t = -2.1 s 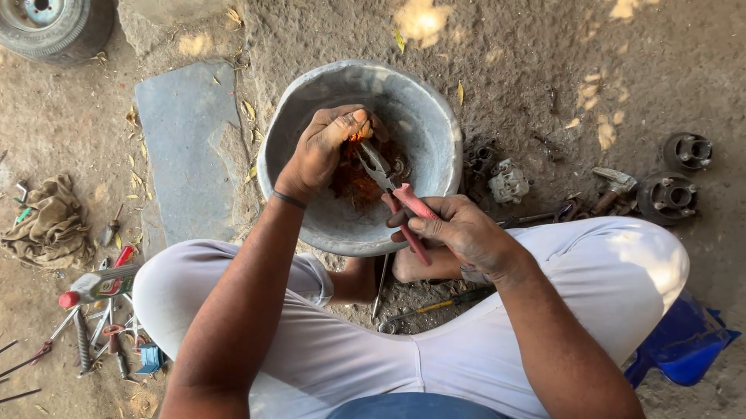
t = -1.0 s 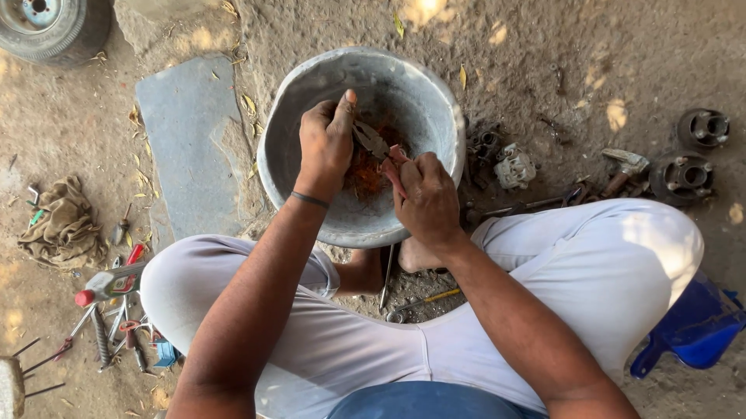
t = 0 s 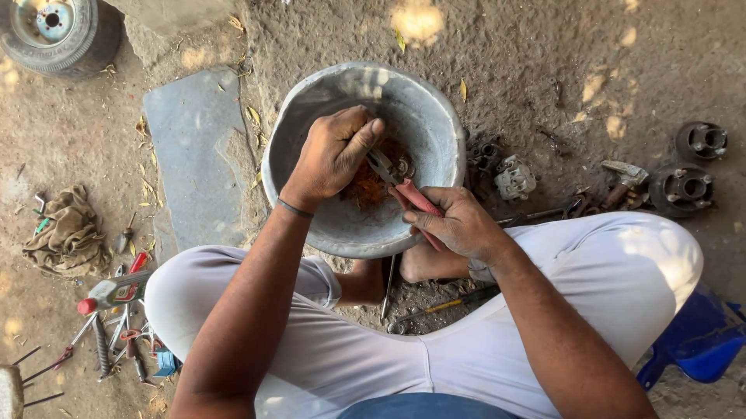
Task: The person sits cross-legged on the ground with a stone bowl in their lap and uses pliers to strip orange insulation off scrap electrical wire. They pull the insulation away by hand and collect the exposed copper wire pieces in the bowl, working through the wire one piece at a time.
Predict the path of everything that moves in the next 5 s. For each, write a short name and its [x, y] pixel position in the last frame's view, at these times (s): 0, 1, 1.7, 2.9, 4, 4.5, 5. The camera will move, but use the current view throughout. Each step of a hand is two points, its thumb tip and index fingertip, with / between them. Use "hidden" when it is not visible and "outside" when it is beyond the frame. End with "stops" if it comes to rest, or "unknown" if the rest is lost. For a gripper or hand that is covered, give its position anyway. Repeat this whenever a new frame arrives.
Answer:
red-handled pliers: [401, 192] [388, 171] [394, 195] [406, 154] [408, 163] stops
small copper wire coil: hidden hidden [357, 140] hidden [361, 107] [368, 109] [370, 109]
left hand: [379, 123]/[362, 138] [354, 108]/[360, 129] [362, 121]/[374, 139] [367, 98]/[366, 129] [372, 109]/[363, 103] [381, 114]/[371, 110] [383, 114]/[374, 116]
right hand: [408, 217]/[403, 211] [391, 195]/[404, 183] [411, 227]/[395, 222] [408, 177]/[425, 163] [403, 189]/[425, 192] stops

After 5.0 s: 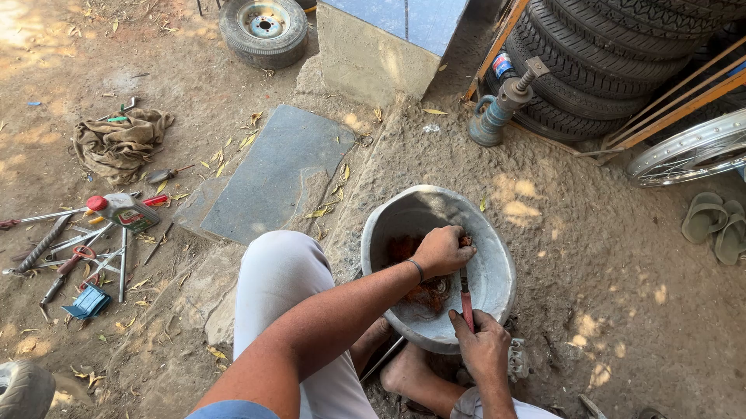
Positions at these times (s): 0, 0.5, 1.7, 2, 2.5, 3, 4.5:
red-handled pliers: [465, 297] [465, 297] [448, 302] [459, 302] [466, 302] [467, 303] [448, 304]
small copper wire coil: [466, 241] [466, 241] [463, 240] [467, 245] [479, 251] [477, 255] [465, 243]
left hand: [475, 250]/[463, 246] [476, 252]/[464, 246] [465, 221]/[479, 240] [469, 230]/[481, 250] [468, 230]/[492, 256] [496, 245]/[501, 253] [466, 215]/[477, 238]
right hand: [451, 314]/[461, 327] [451, 314]/[461, 330] [463, 330]/[445, 312] [483, 330]/[451, 317] [490, 328]/[455, 320] [456, 326]/[443, 321] [450, 337]/[432, 320]

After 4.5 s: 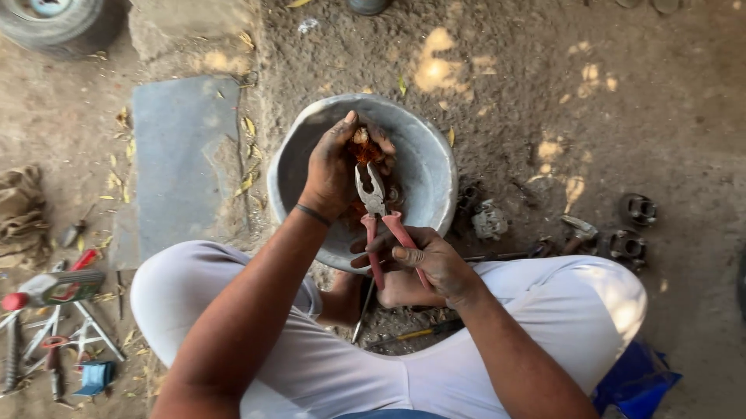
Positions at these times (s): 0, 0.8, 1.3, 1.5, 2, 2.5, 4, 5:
red-handled pliers: [380, 220] [377, 212] [380, 210] [382, 213] [386, 217] [386, 205] [376, 212] [392, 237]
small copper wire coil: [364, 148] [361, 149] [346, 137] [348, 137] [363, 152] [374, 150] [361, 156] [362, 177]
left hand: [348, 116]/[375, 136] [342, 113]/[359, 126] [323, 105]/[347, 117] [330, 108]/[354, 113] [353, 142]/[384, 102] [359, 123]/[377, 129] [346, 117]/[366, 134] [378, 146]/[385, 168]
right hand: [395, 252]/[374, 243] [374, 235]/[380, 239] [383, 242]/[382, 242] [394, 242]/[375, 237] [404, 237]/[392, 249] [385, 233]/[391, 226] [374, 242]/[378, 240] [417, 263]/[398, 269]

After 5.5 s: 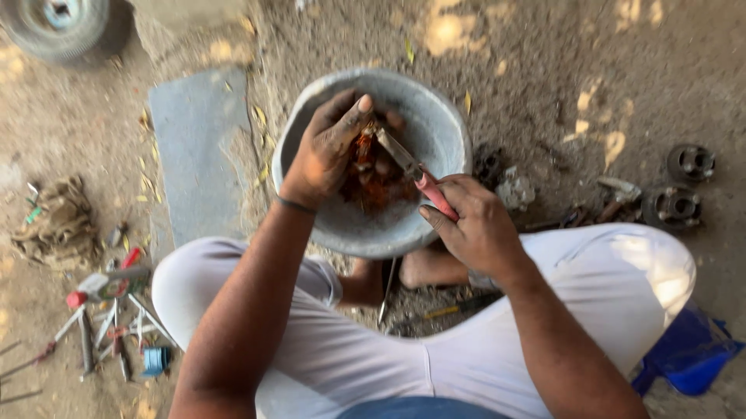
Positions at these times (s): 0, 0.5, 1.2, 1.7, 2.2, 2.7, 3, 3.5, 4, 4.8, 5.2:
red-handled pliers: [420, 177] [410, 179] [405, 185] [403, 217] [417, 180] [415, 199] [412, 205] [403, 184] [407, 170] [421, 172] [438, 172]
small copper wire coil: [365, 143] [363, 143] [365, 148] [358, 156] [355, 129] [382, 141] [378, 139] [372, 137] [367, 135] [390, 137] [377, 129]
left hand: [364, 102]/[385, 107] [363, 103]/[368, 120] [373, 105]/[376, 120] [345, 115]/[388, 136] [326, 87]/[375, 106] [381, 114]/[390, 144] [389, 133]/[378, 156] [379, 111]/[373, 137] [364, 99]/[380, 119] [383, 105]/[383, 147] [399, 154]/[398, 119]
right hand: [424, 213]/[428, 193] [413, 217]/[426, 192] [404, 218]/[402, 198] [430, 233]/[414, 250] [418, 219]/[407, 212] [439, 220]/[414, 223] [437, 222]/[417, 236] [396, 201]/[413, 206] [405, 187]/[421, 184] [420, 202]/[436, 195] [436, 201]/[440, 185]

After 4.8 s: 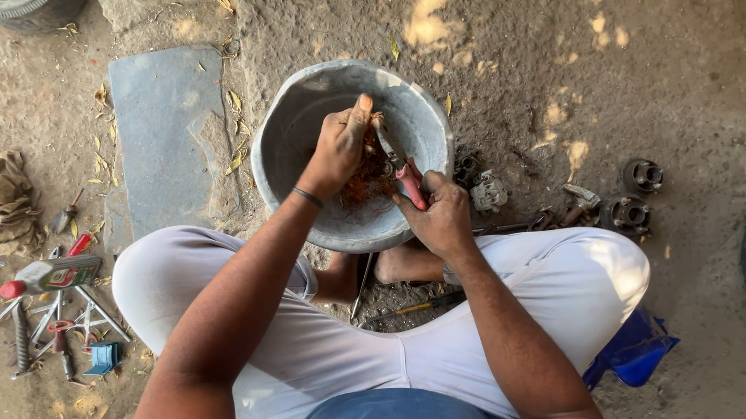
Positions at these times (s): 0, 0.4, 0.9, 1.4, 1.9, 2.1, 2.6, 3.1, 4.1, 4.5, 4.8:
red-handled pliers: [401, 168] [418, 168] [416, 169] [415, 160] [398, 178] [390, 192] [399, 183] [420, 173] [403, 180] stops
small copper wire coil: [373, 130] [363, 121] [369, 123] [369, 127] [368, 130] [368, 131] [376, 129] [379, 153] [357, 132] [356, 134] [366, 137]
left hand: [368, 98]/[365, 140] [383, 147]/[383, 113] [357, 92]/[389, 115] [360, 101]/[380, 113] [368, 107]/[352, 145] [370, 99]/[373, 133] [371, 84]/[395, 127] [401, 172]/[395, 165] [359, 103]/[369, 112] [347, 92]/[359, 106] [359, 98]/[370, 114]
right hand: [399, 197]/[415, 192] [415, 197]/[419, 182] [410, 197]/[417, 175] [408, 196]/[423, 172] [397, 205]/[404, 187] [389, 224]/[378, 209] [404, 208]/[385, 192] [426, 195]/[420, 208] [404, 213]/[408, 199] [404, 209]/[410, 191] [403, 211]/[409, 189]

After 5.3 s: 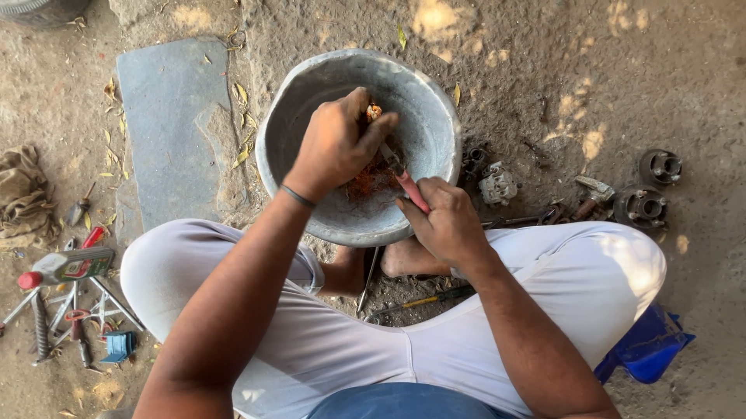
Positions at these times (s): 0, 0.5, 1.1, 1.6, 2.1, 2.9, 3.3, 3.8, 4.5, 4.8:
red-handled pliers: [402, 175] [393, 194] [430, 158] [423, 160] [414, 172] [387, 201] [390, 196] [434, 160] [414, 162] [407, 170]
small copper wire coil: [369, 118] [367, 129] [355, 106] [378, 110] [381, 122] [360, 131] [376, 125] [365, 118] stops
left hand: [392, 110]/[367, 122] [354, 87]/[388, 115] [352, 93]/[370, 73] [389, 134]/[393, 86] [398, 154]/[403, 102] [387, 137]/[360, 147] [355, 87]/[394, 116] [353, 72]/[382, 98] [367, 86]/[380, 101] [366, 89]/[375, 105]
right hand: [400, 203]/[409, 201] [415, 216]/[401, 231] [417, 193]/[409, 172] [415, 194]/[419, 170] [410, 206]/[408, 187] [382, 230]/[372, 209] [403, 225]/[372, 204] [420, 194]/[420, 173] [412, 201]/[419, 170] [406, 207]/[413, 177]

